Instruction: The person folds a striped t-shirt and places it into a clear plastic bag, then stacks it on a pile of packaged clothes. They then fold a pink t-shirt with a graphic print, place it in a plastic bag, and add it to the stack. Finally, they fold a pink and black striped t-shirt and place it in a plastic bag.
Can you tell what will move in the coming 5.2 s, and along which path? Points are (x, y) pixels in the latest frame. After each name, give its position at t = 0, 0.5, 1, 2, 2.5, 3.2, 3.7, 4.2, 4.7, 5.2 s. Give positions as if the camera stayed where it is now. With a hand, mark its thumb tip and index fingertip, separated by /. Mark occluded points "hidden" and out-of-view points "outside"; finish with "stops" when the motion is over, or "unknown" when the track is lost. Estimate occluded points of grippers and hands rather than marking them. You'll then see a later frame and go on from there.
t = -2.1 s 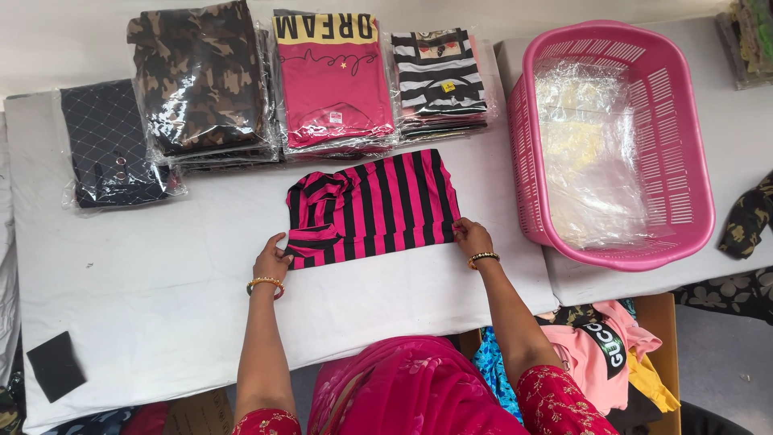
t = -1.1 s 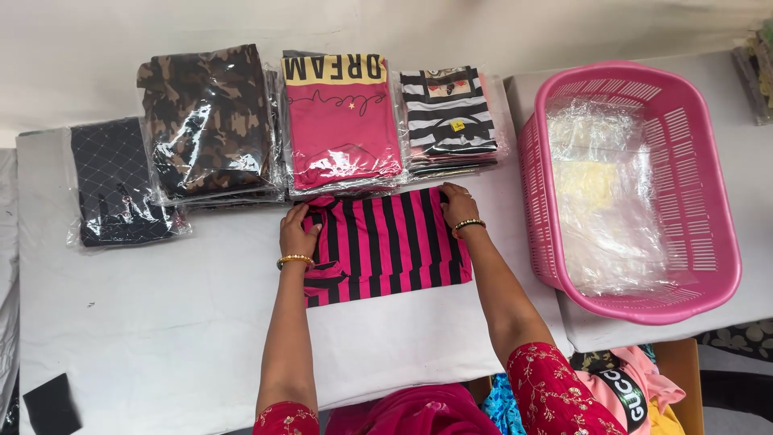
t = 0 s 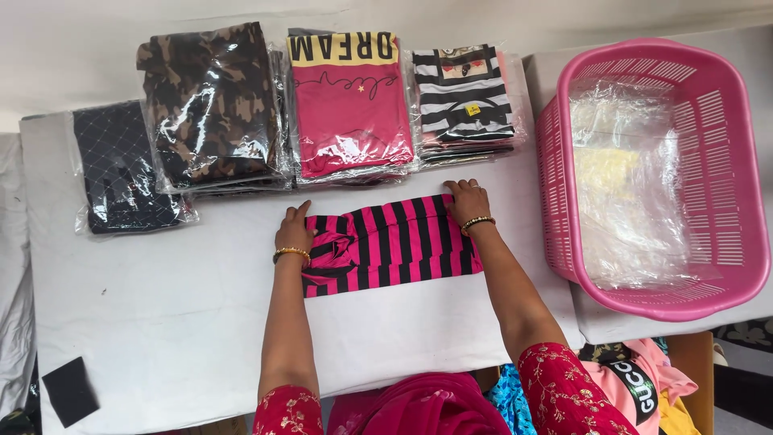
pink and black striped t-shirt: (389, 245) (376, 235) (374, 234) (360, 242) (320, 247) (317, 247) (324, 232) (357, 258) (362, 261) (363, 262)
left hand: (312, 230)/(308, 208) (303, 222)/(286, 200) (397, 271)/(392, 246) (433, 302)/(422, 271) (302, 301)/(294, 284) (291, 275)/(261, 265) (288, 260)/(285, 251) (322, 318)/(333, 312) (320, 249)/(303, 234) (320, 237)/(314, 223)
right hand: (447, 204)/(447, 188) (442, 197)/(445, 176) (459, 209)/(460, 199) (419, 200)/(414, 192) (292, 214)/(275, 208) (293, 213)/(281, 210) (361, 206)/(353, 192) (416, 275)/(405, 273) (381, 226)/(383, 204) (377, 223)/(376, 201)

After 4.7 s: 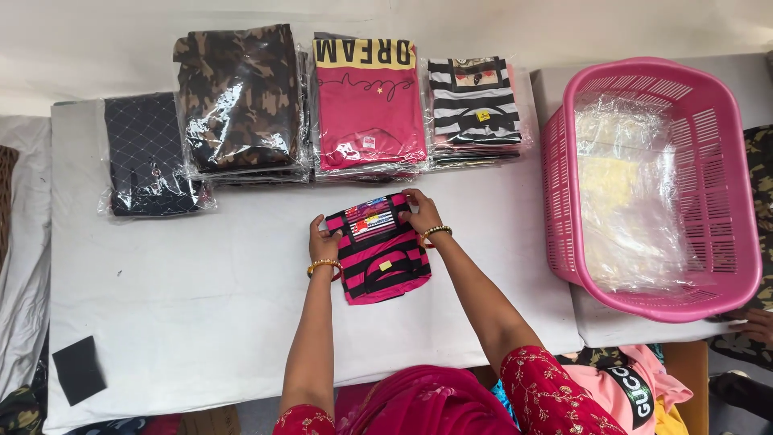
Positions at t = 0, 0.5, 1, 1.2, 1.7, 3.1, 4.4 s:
clear plastic bag: hidden hidden hidden hidden hidden (593, 113) (348, 252)
left hand: (339, 233)/(323, 217) (340, 222)/(335, 207) (348, 244)/(330, 217) (348, 265)/(330, 234) (372, 241)/(359, 210) (382, 274)/(372, 252) (277, 254)/(274, 238)
right hand: (401, 214)/(404, 193) (396, 211)/(397, 190) (398, 234)/(406, 202) (408, 241)/(411, 213) (382, 230)/(381, 196) (588, 213)/(583, 202) (422, 271)/(426, 273)

